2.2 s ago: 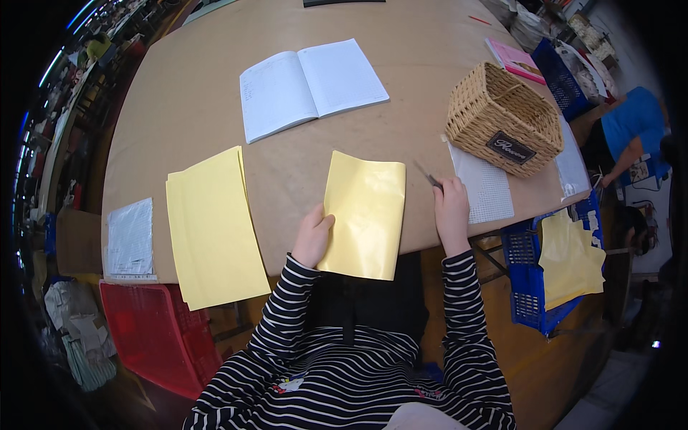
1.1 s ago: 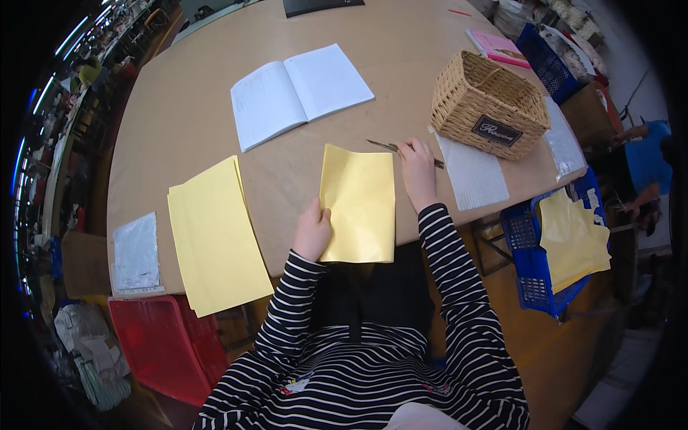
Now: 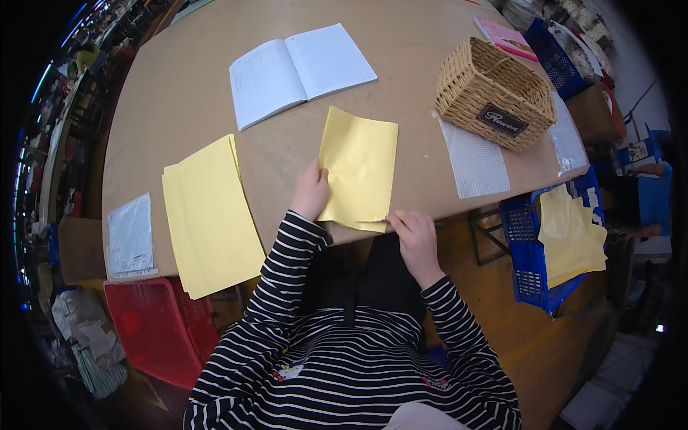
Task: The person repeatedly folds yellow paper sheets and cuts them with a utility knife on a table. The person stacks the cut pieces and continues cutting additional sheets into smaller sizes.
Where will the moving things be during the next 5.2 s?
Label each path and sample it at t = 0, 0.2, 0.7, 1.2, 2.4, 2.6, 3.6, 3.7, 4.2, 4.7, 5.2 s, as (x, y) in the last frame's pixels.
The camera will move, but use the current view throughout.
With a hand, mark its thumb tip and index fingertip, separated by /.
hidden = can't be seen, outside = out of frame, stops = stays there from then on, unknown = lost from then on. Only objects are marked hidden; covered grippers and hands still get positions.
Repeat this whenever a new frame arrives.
utility knife: (391, 221) (388, 236) (396, 261) (392, 252) (463, 257) (456, 253) (448, 266) (434, 266) (379, 246) (386, 251) (390, 254)
folded bunch of yellow paper sheets: (358, 170) (357, 171) (347, 162) (343, 164) (370, 163) (372, 167) (365, 175) (349, 169) (338, 165) (334, 179) (337, 185)
left hand: (325, 169)/(322, 165) (324, 169)/(322, 164) (317, 169)/(324, 160) (314, 170)/(320, 160) (322, 163)/(333, 164) (320, 167)/(332, 169) (326, 175)/(334, 152) (315, 178)/(319, 153) (323, 139)/(310, 109) (373, 139)/(368, 122) (372, 150)/(368, 126)
right hand: (401, 229)/(393, 217) (398, 244)/(390, 233) (396, 267)/(396, 249) (389, 258)/(391, 238) (462, 252)/(456, 224) (456, 250)/(449, 221) (444, 263)/(438, 237) (431, 262)/(423, 237) (375, 251)/(373, 230) (387, 259)/(386, 241) (393, 267)/(393, 250)

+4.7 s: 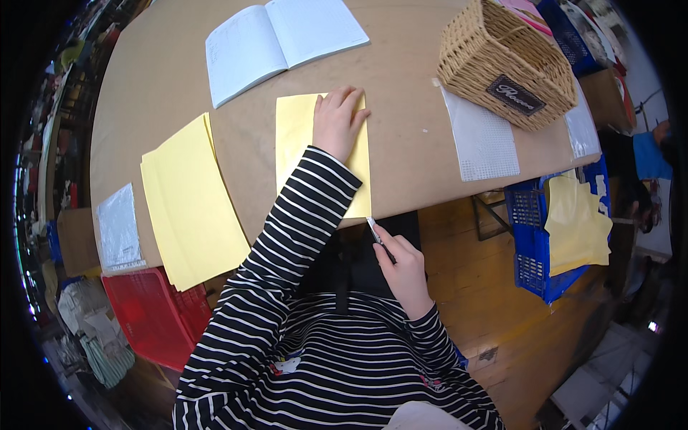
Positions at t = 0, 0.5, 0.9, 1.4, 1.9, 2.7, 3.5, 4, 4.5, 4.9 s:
utility knife: (378, 236) (382, 240) (384, 240) (387, 235) (386, 224) (386, 207) (384, 179) (382, 149) (380, 126) (444, 144)
folded bunch of yellow paper sheets: (320, 155) (324, 162) (324, 163) (325, 163) (327, 166) (329, 175) (331, 174) (332, 173) stops
left hand: (365, 109)/(359, 91) (364, 122)/(359, 95) (363, 122)/(360, 95) (360, 122)/(361, 95) (362, 127)/(363, 99) (364, 136)/(367, 108) (356, 130)/(349, 105) (355, 131)/(348, 106) (358, 129)/(351, 104) (365, 131)/(361, 103)
right hand: (379, 245)/(378, 226) (385, 254)/(385, 236) (388, 254)/(387, 236) (392, 249)/(391, 231) (388, 238)/(388, 219) (393, 223)/(393, 205) (390, 191)/(391, 176) (387, 158)/(388, 144) (383, 133)/(385, 120) (447, 151)/(451, 137)

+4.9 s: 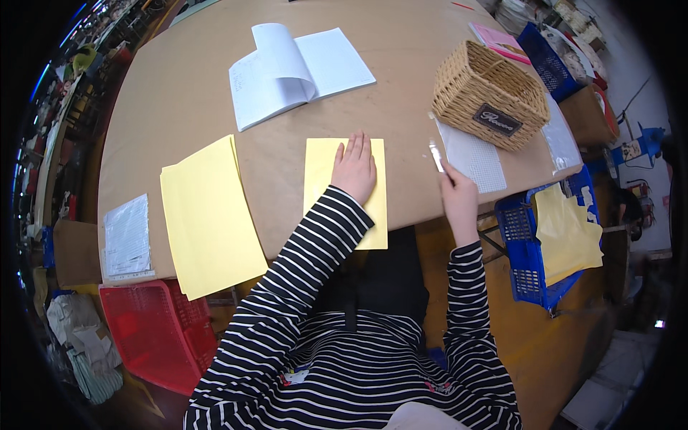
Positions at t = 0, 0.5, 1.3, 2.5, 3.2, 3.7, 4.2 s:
folded bunch of yellow paper sheets: (346, 193) (343, 189) (374, 193) (382, 208) (380, 202) (384, 200) (392, 206)
cut yellow paper sheet: hidden hidden (279, 170) (319, 137) (319, 137) (319, 137) hidden
cut yellow paper sheet: hidden hidden hidden (318, 178) (286, 185) stops
cut yellow paper sheet: hidden hidden hidden hidden (380, 201) (397, 221) (267, 181)
left hand: (372, 159)/(369, 134) (356, 230)/(352, 220) (235, 209)/(225, 196) (276, 207)/(270, 194) (374, 264)/(391, 244) (363, 246)/(364, 236) (241, 212)/(217, 196)
right hand: (443, 173)/(445, 161) (423, 216)/(421, 203) (406, 236)/(399, 223) (405, 241)/(400, 226) (414, 237)/(403, 229) (412, 236)/(400, 228) (415, 241)/(408, 229)

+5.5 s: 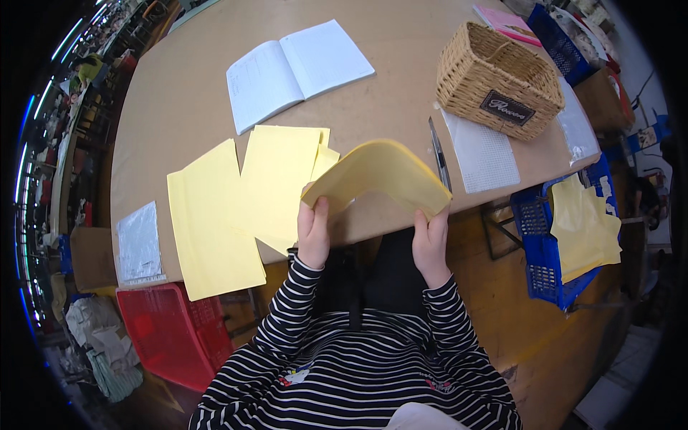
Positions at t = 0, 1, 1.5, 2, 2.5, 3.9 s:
utility knife: (440, 156) (440, 156) (438, 159) (435, 152) (399, 170) (407, 161)
folded bunch of yellow paper sheets: (376, 172) (395, 206) (373, 183) (377, 184) (378, 185) (377, 169)
left hand: (323, 195)/(327, 180) (369, 203)/(374, 189) (352, 174)/(350, 163) (357, 177)/(345, 160) (355, 179)/(347, 158) (354, 164)/(345, 147)
right hand: (414, 211)/(422, 193) (389, 214)/(392, 200) (431, 175)/(441, 158) (434, 166)/(435, 152) (415, 187)/(408, 174) (414, 171)/(413, 160)

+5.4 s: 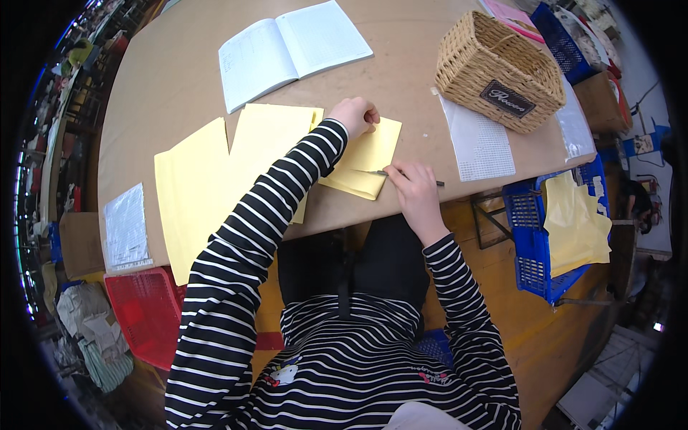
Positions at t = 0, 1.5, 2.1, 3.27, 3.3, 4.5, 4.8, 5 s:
utility knife: (398, 175) (391, 216) (398, 254) (397, 241) (396, 240) (405, 211) (402, 233) (401, 229)
folded bunch of yellow paper sheets: (363, 158) (377, 163) (365, 154) (365, 168) (366, 168) (366, 172) (368, 187) (367, 188)
left hand: (370, 128)/(372, 121) (359, 170)/(342, 148) (345, 153)/(345, 145) (396, 159)/(395, 130) (396, 159)/(395, 131) (396, 162)/(399, 134) (389, 172)/(388, 144) (382, 171)/(382, 144)
right hand: (396, 181)/(390, 170) (396, 208)/(388, 200) (394, 248)/(395, 238) (391, 254)/(391, 240) (391, 255)/(392, 241) (401, 223)/(400, 210) (396, 244)/(397, 230) (396, 240)/(396, 226)

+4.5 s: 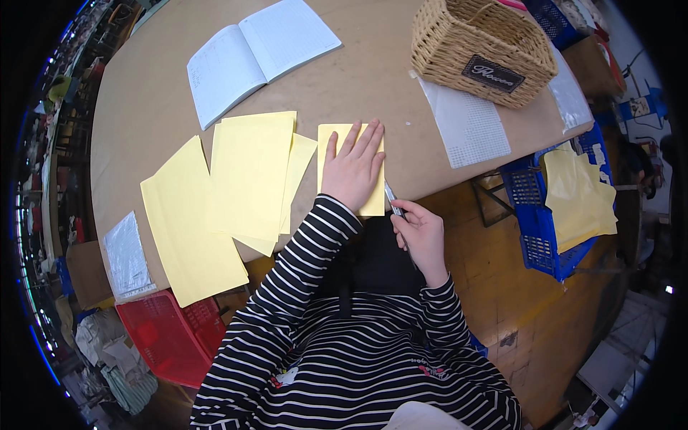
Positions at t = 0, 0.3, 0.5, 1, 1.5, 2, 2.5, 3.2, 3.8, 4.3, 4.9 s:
utility knife: (396, 206) (395, 229) (394, 225) (399, 173) (425, 135) (420, 132) stops
folded bunch of yellow paper sheets: (350, 170) (354, 186) (354, 187) (355, 185) (354, 185) (356, 183) (357, 202) (359, 197) (355, 204) (365, 197) (365, 197)
left hand: (381, 155)/(380, 126) (374, 167)/(370, 137) (367, 166)/(363, 138) (367, 166)/(363, 138) (366, 230)/(377, 191) (358, 214)/(362, 210) (368, 229)/(369, 205) (358, 217)/(352, 222) (322, 206)/(319, 187) (321, 183)/(321, 167) (331, 188)/(327, 175)
right hand: (393, 219)/(391, 205) (390, 241)/(390, 226) (390, 237)/(388, 222) (402, 178)/(399, 166) (424, 147)/(429, 129) (368, 230)/(380, 193) (398, 227)/(376, 214) (382, 226)/(379, 206) (395, 219)/(389, 205) (410, 211)/(400, 196) (387, 201)/(405, 190)

